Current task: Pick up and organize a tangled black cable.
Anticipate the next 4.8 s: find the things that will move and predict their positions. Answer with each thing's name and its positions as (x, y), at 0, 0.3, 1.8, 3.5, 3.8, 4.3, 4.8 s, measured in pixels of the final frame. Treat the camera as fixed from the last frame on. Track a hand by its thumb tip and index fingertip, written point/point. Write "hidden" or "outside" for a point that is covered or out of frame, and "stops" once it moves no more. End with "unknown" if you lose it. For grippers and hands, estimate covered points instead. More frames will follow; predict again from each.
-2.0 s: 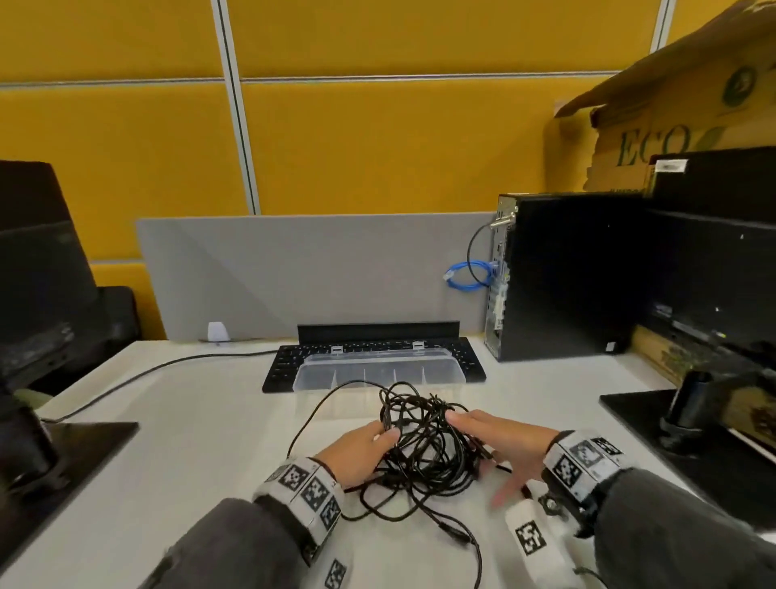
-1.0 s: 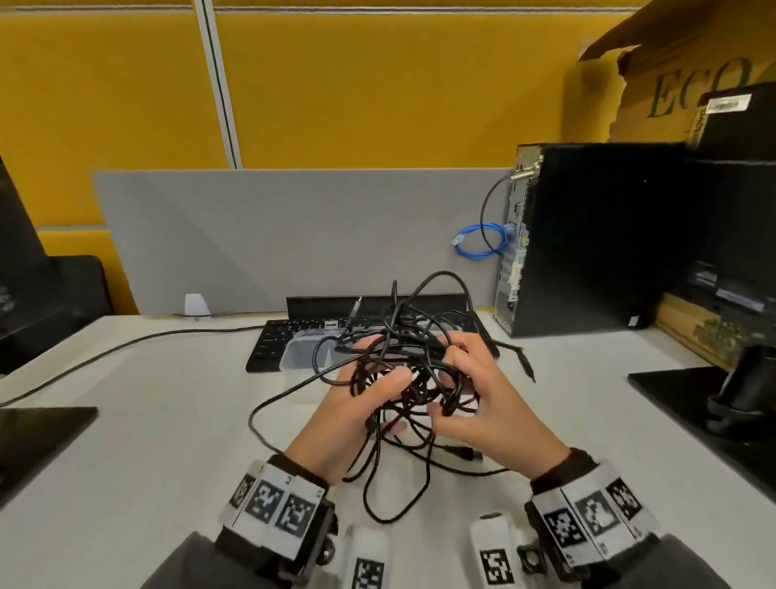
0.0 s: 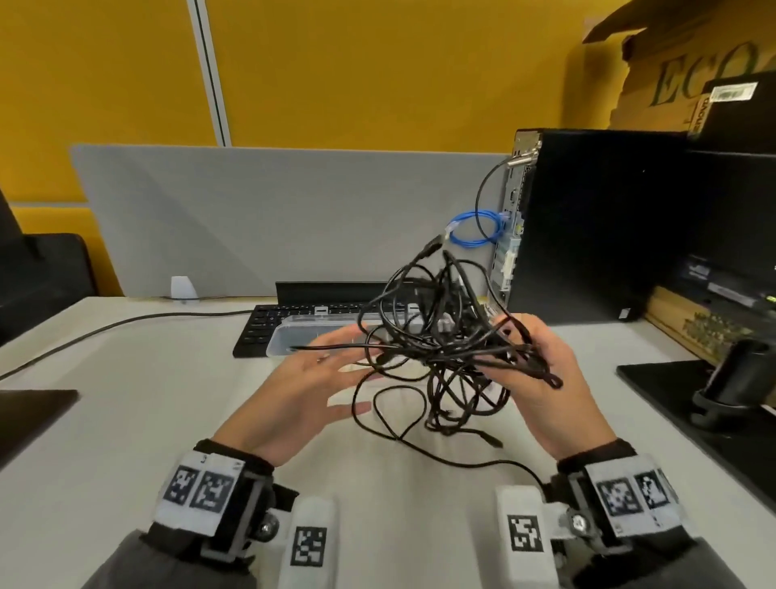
tangled bundle of black cables: (443, 346) (429, 354) (401, 363) (380, 383) (411, 386) (414, 447) (413, 417)
left hand: (363, 378)/(375, 331) (372, 341)/(382, 328) (363, 344)/(376, 353) (352, 382)/(372, 390) (342, 380)/(355, 368) (419, 444)/(411, 394) (394, 395)/(384, 403)
right hand: (468, 365)/(484, 349) (446, 388)/(477, 374) (484, 342)/(467, 342) (441, 357)/(441, 367) (475, 335)/(472, 345) (437, 361)/(439, 372) (463, 342)/(458, 351)

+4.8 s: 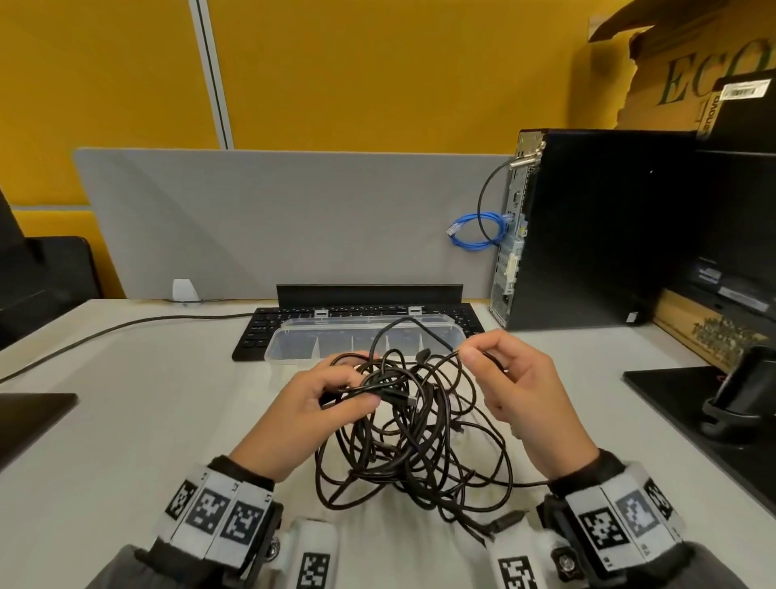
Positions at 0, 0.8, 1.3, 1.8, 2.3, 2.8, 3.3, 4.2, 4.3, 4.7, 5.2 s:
tangled bundle of black cables: (407, 427) (392, 441) (396, 442) (389, 426) (384, 403) (385, 392) (421, 403) (391, 433) (392, 428) (385, 419) (374, 407)
left hand: (389, 404)/(379, 412) (362, 372)/(384, 375) (361, 370)/(365, 381) (348, 367)/(351, 381) (342, 371)/(345, 375) (357, 385)/(361, 374) (355, 359)/(350, 384) (382, 401)/(362, 375) (381, 397)/(356, 372) (364, 390)/(352, 363) (337, 365)/(326, 361)
right hand: (461, 349)/(456, 359) (417, 373)/(406, 375) (403, 367)/(404, 361) (406, 349)/(398, 333) (403, 471)/(416, 428) (423, 402)/(419, 386) (438, 353)/(460, 374) (423, 406)/(410, 414) (426, 416)/(420, 408) (417, 411)/(422, 411) (522, 322)/(508, 326)

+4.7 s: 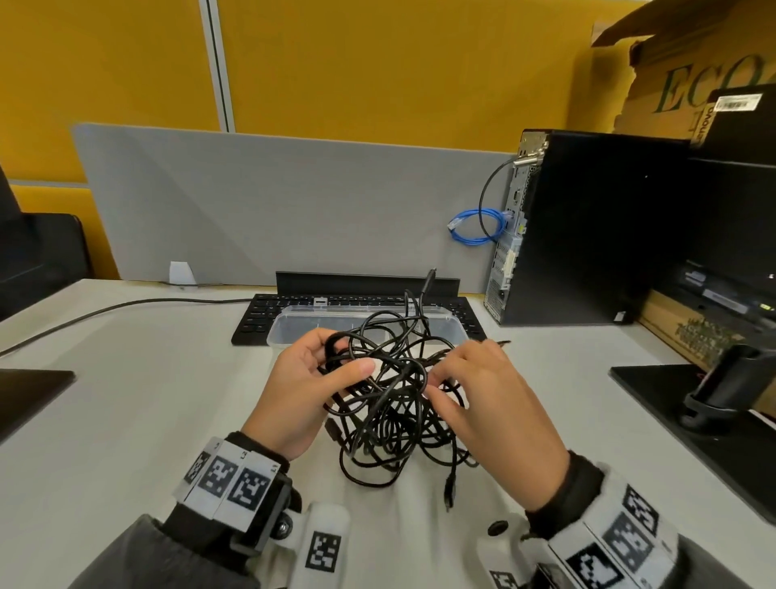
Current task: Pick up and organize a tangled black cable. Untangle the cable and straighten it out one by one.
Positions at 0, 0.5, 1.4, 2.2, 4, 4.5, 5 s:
tangled bundle of black cables: (390, 401) (380, 390) (374, 395) (351, 395) (288, 360) (296, 364) (335, 388)
left hand: (373, 372)/(359, 347) (343, 349)/(331, 345) (342, 332)/(313, 344) (313, 332)/(292, 333) (198, 310)/(216, 319) unknown
right hand: (421, 394)/(426, 395) (525, 312)/(512, 315) (416, 363)/(440, 370) (580, 330)/(575, 337) (457, 321)/(491, 233) (385, 399)/(376, 373) (392, 369)/(389, 374)

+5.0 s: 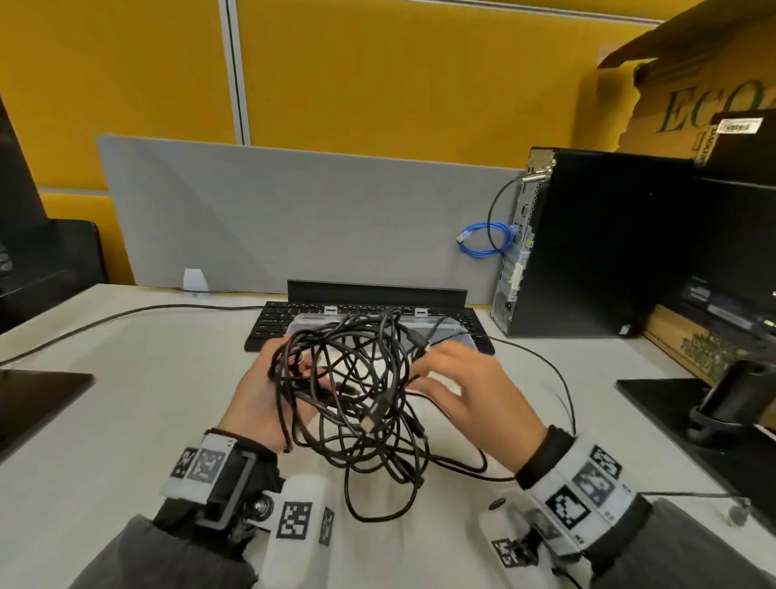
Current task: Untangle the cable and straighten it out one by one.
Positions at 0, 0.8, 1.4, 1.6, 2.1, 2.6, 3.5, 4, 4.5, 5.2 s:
tangled bundle of black cables: (352, 395) (387, 447) (380, 464) (388, 457) (371, 436) (367, 469) (379, 463) (384, 459) (405, 458) (445, 475)
left hand: (309, 326)/(309, 341) (375, 399)/(377, 380) (381, 378)/(382, 393) (370, 360)/(379, 382) (300, 311)/(316, 327) (333, 324)/(374, 328) (353, 329)/(355, 358) (384, 364)/(386, 315) (251, 286)/(277, 302) (327, 215)/(334, 253)
right hand: (407, 377)/(404, 382) (416, 405)/(438, 440) (361, 400)/(352, 343) (389, 389)/(380, 384) (418, 396)/(402, 364) (365, 403)/(389, 429) (388, 397)/(414, 413) (401, 364)/(420, 381) (428, 373)/(468, 399) (457, 390)/(503, 420)

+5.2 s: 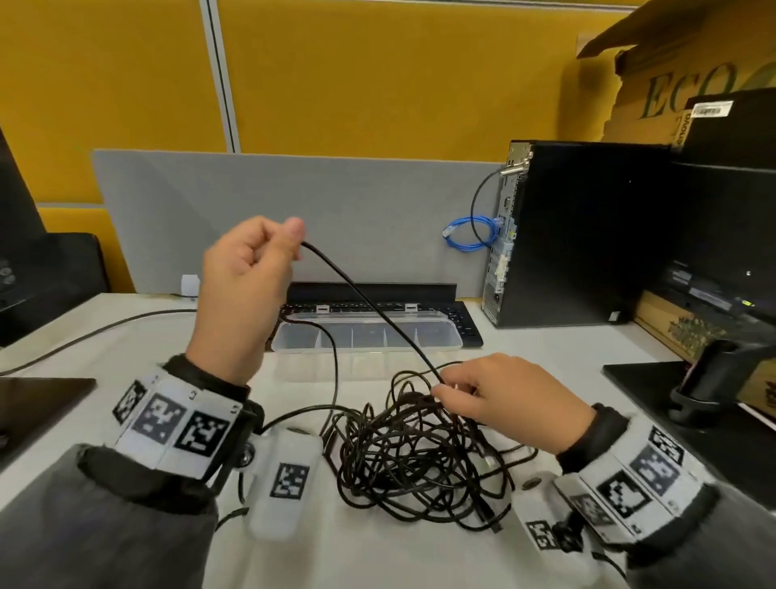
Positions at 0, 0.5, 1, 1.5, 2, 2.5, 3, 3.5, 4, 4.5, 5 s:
tangled bundle of black cables: (412, 455) (427, 455) (449, 424) (434, 439) (461, 438) (471, 427) (463, 428) (444, 424) (442, 415) (427, 392) (421, 401)
left hand: (293, 218)/(300, 252) (393, 273)/(380, 306) (277, 253)/(287, 286) (391, 339)/(386, 356) (244, 245)/(267, 261) (448, 420)/(438, 385) (406, 334)/(419, 357) (401, 330)/(377, 310) (411, 395)/(408, 377) (380, 347)/(386, 332) (385, 351)/(391, 332)
right hand: (430, 378)/(473, 404) (431, 378)/(454, 385) (471, 357)/(501, 379) (442, 357)/(463, 371) (494, 369)/(508, 393) (481, 357)/(489, 368) (470, 366)/(462, 346) (437, 340)/(435, 352) (456, 315)/(452, 321) (479, 314)/(465, 299) (396, 326)/(393, 316)

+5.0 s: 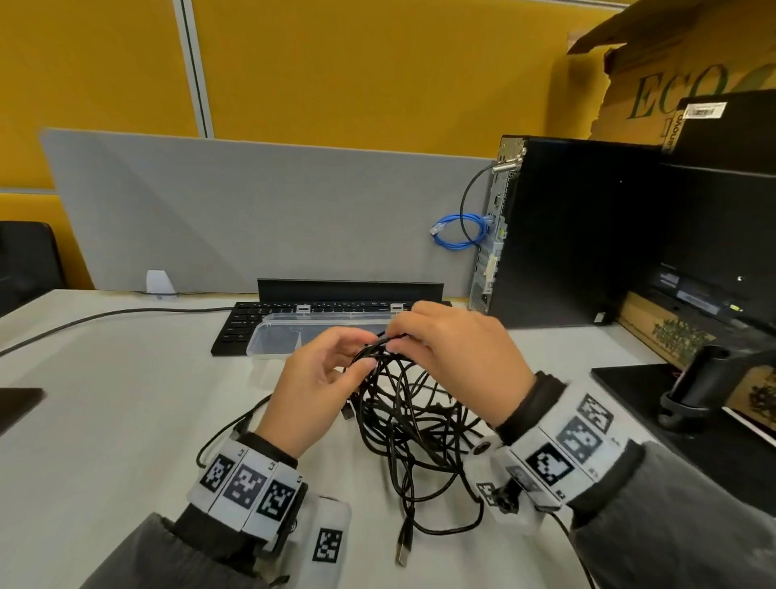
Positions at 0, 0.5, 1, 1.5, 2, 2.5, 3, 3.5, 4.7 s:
tangled bundle of black cables: (412, 415) (427, 400) (414, 418) (410, 424) (407, 430) (406, 425) (410, 424) (409, 425) (411, 432)
left hand: (373, 360)/(380, 340) (382, 359)/(386, 359) (374, 353)/(380, 356) (369, 366)/(372, 371) (368, 371)/(371, 364) (366, 367)/(371, 359) (359, 381)/(376, 358) (358, 370)/(364, 361) (437, 378)/(430, 278)
right hand: (386, 334)/(382, 321) (484, 245)/(476, 261) (409, 340)/(417, 336) (566, 249)/(547, 262) (532, 321)/(550, 286) (433, 378)/(441, 362) (418, 402)/(443, 398) (429, 392)/(431, 403) (403, 341)/(414, 368)

